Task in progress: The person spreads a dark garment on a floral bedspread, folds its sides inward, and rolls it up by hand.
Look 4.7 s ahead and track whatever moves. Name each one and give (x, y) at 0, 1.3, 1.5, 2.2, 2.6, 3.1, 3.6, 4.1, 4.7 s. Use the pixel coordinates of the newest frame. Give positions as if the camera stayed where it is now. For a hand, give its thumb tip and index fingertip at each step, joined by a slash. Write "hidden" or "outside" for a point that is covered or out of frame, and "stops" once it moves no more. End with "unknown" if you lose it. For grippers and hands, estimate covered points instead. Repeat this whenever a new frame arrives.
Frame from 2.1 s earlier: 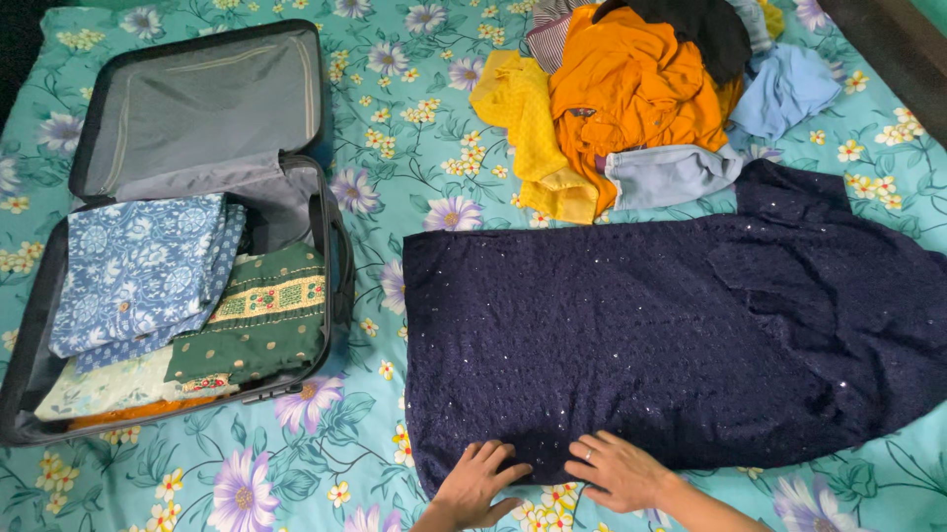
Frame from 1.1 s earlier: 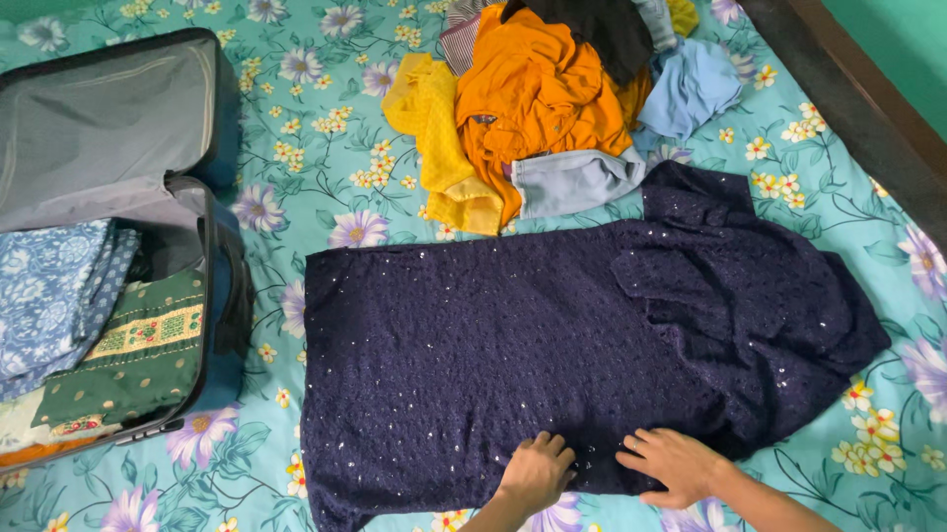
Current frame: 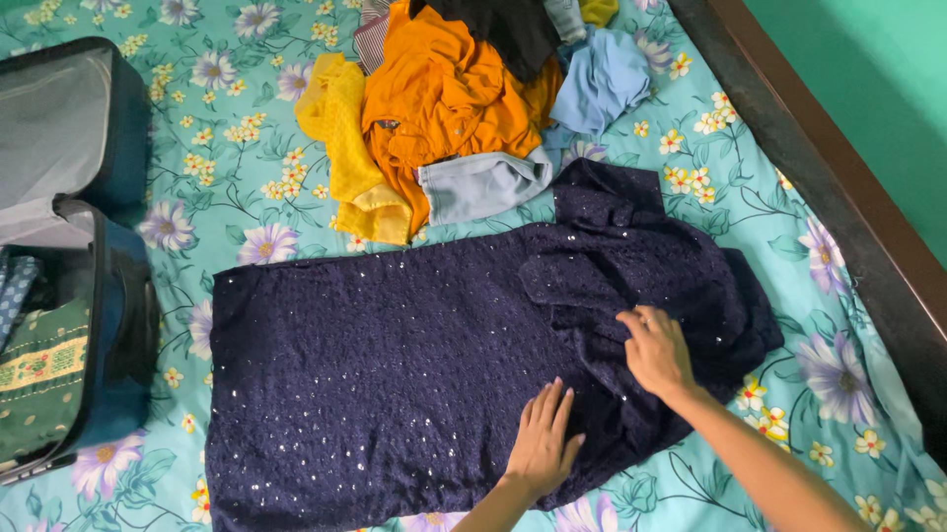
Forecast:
navy sequined garment: (481, 362) (504, 355) (515, 356) (510, 352) (520, 370) (514, 359) (494, 363) (468, 367) (429, 378)
left hand: (580, 438)/(567, 390) (730, 491)/(739, 447) (756, 500)/(766, 464) (739, 368)/(757, 327) (560, 389)/(544, 345) (450, 388)/(430, 351) (370, 421)/(351, 385) (312, 441)/(295, 406) outside/(250, 523)
right hand: (629, 336)/(621, 318) (775, 359)/(782, 339) (802, 356)/(807, 342) (732, 384)/(717, 376) (635, 354)/(631, 314) (484, 385)/(499, 347) (411, 408)/(415, 365) (345, 439)/(346, 393) outside/(303, 528)

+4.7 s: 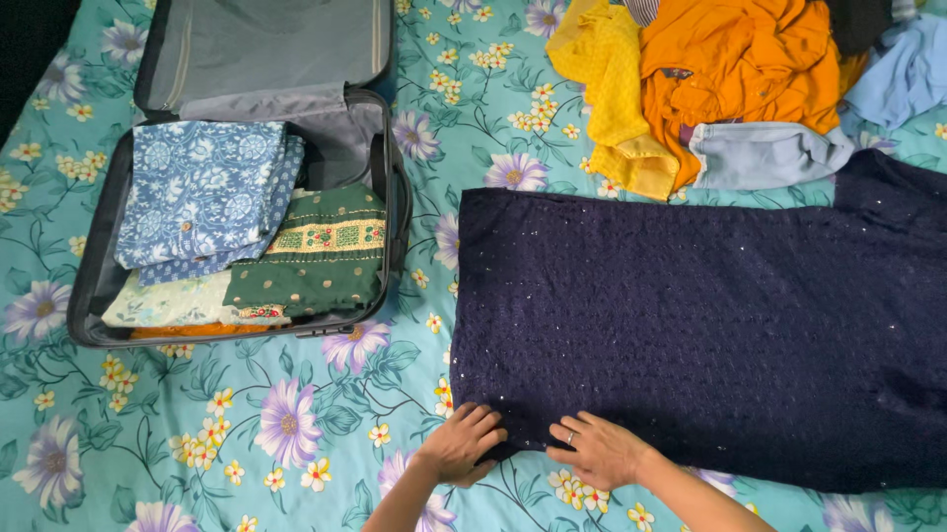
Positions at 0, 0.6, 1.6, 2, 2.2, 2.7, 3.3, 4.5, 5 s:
navy sequined garment: (718, 337) (713, 326) (712, 310) (747, 316) (760, 311) (794, 312) stops
left hand: (495, 466)/(504, 432) (491, 410)/(500, 391) (499, 358)/(514, 311) (593, 367)/(589, 333) (638, 362)/(632, 338) (689, 350)/(675, 341) (720, 356)/(726, 332) outside/(946, 365) outside
right hand: (577, 476)/(550, 449) (587, 397)/(577, 384) (568, 339)/(575, 324) (665, 369)/(659, 354) (719, 374)/(717, 360) (802, 365)/(804, 363) (765, 361)/(759, 341) outside outside

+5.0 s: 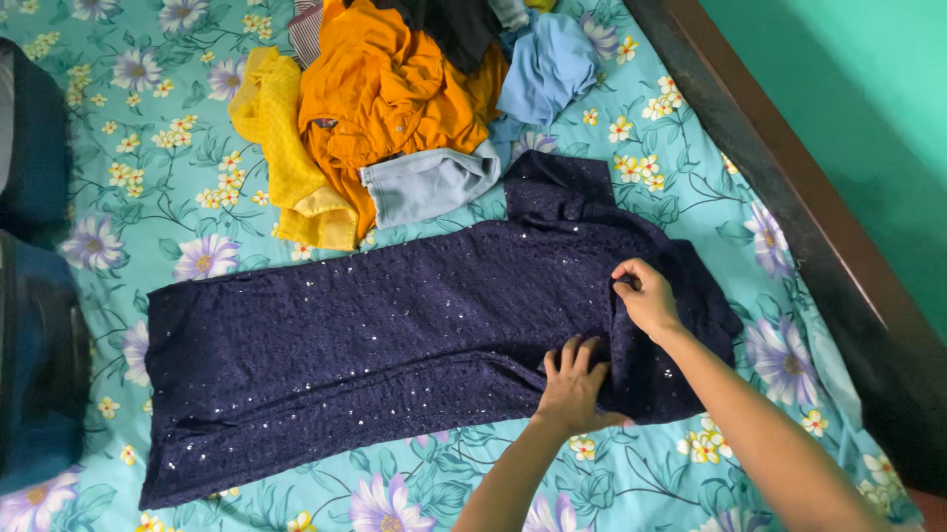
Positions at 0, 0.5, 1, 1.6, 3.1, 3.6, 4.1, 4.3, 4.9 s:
navy sequined garment: (451, 328) (460, 330) (470, 323) (469, 331) (493, 321) (489, 324) (475, 330) stops
left hand: (625, 423)/(603, 364) (612, 326)/(588, 295) (622, 300)/(585, 264) (590, 281)/(575, 283) (544, 243)/(558, 214) (516, 332)/(546, 292) (521, 353)/(499, 338) (537, 342)/(507, 318) (609, 349)/(606, 330)
right hand: (616, 287)/(617, 279) (642, 290)/(633, 259) (660, 290)/(674, 257) (646, 307)/(635, 278) (646, 319)/(640, 281) (660, 300)/(659, 284) (666, 347)/(653, 339) (671, 348)/(661, 313) (648, 357)/(651, 350)

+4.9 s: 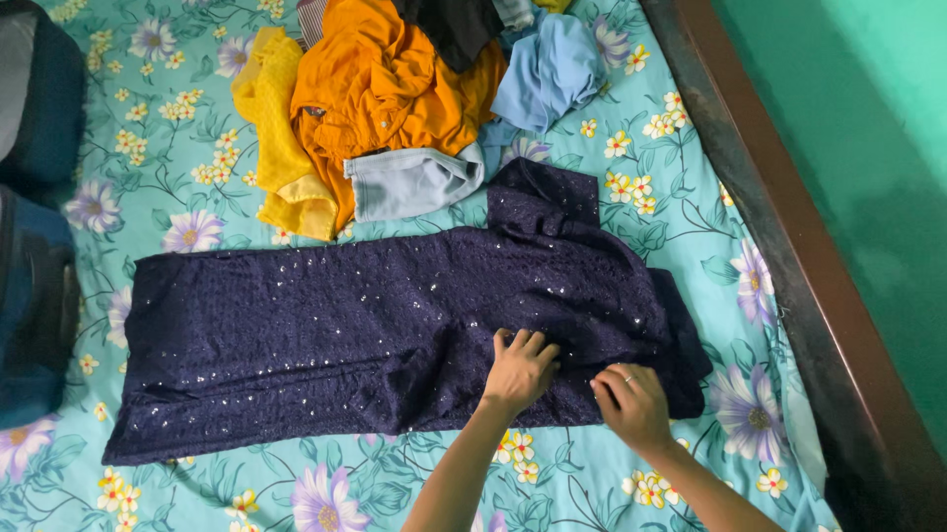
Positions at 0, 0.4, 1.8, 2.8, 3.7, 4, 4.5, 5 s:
navy sequined garment: (420, 334) (427, 327) (444, 326) (441, 324) (454, 323) (452, 320) (461, 320) (451, 321)
left hand: (558, 368)/(558, 347) (554, 397)/(548, 391) (394, 396)/(390, 348) (402, 386)/(410, 332) (343, 368)/(322, 334) (402, 371)/(387, 337) (354, 368)/(335, 336) (304, 354)/(280, 316)
right hand: (592, 382)/(597, 375) (581, 378)/(592, 378) (494, 366)/(500, 330) (440, 369)/(447, 331) (486, 349)/(504, 317) (426, 375)/(427, 336) (417, 358)/(417, 324) (340, 347)/(344, 308)

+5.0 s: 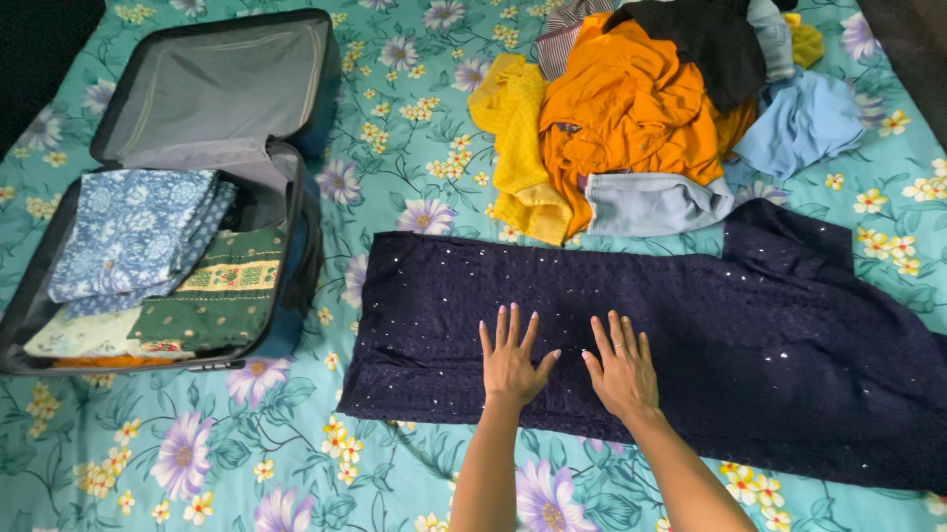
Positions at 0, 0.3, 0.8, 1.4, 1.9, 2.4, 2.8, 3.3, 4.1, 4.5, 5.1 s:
navy sequined garment: (651, 352) (636, 347) (636, 347) (636, 347) (636, 347) (637, 362) (634, 363) (629, 384) (619, 378) (620, 381) (635, 388)
left hand: (556, 353)/(531, 313) (514, 332)/(491, 295) (473, 325)/(454, 294) (406, 315)/(394, 284) (408, 286)/(406, 235) (415, 276)/(412, 213) (407, 270)/(407, 249) (375, 320)/(397, 294) (365, 287)/(350, 281) (356, 283)/(359, 295) (420, 320)/(412, 290)
right hand: (586, 354)/(595, 316) (554, 340)/(566, 304) (514, 321)/(527, 287) (443, 314)/(457, 281) (485, 288)/(486, 232) (520, 270)/(518, 235) (527, 273)/(523, 247) (528, 342)/(515, 314) (416, 322)/(422, 303) (387, 322)/(382, 291) (460, 321)/(480, 289)

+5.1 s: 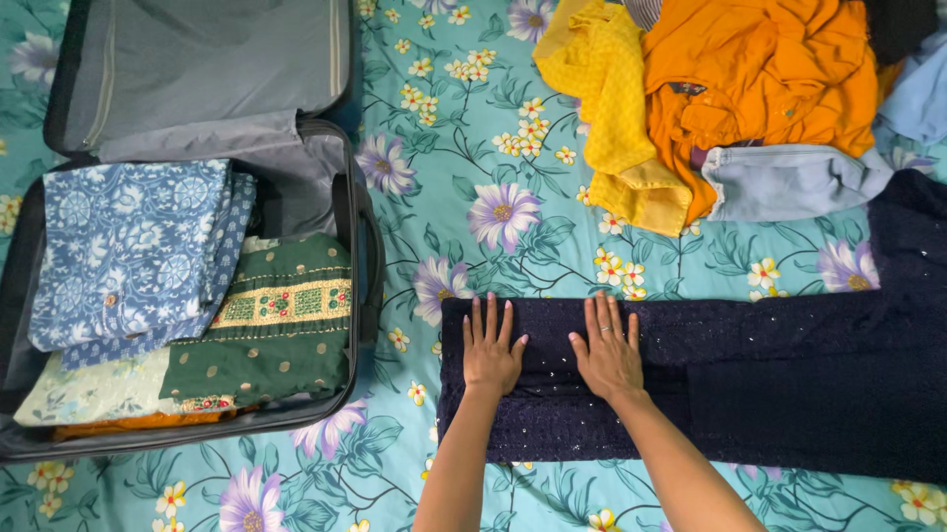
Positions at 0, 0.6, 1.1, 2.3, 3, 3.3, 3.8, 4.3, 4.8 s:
navy sequined garment: (747, 384) (766, 382) (771, 377) (802, 381) (778, 381) (778, 376) (798, 386) (789, 388) (837, 385)
left hand: (525, 337)/(507, 301) (579, 348)/(565, 311) (699, 349)/(672, 313) (828, 372)/(820, 335) (859, 376)/(844, 336) (856, 375)/(839, 335) (899, 294)/(858, 272) outside/(867, 235) outside
right hand: (573, 335)/(592, 297) (657, 338)/(687, 308) (723, 353)/(730, 312) (890, 355)/(885, 339) (872, 370)/(866, 342) (871, 361)/(863, 339) outside outside outside

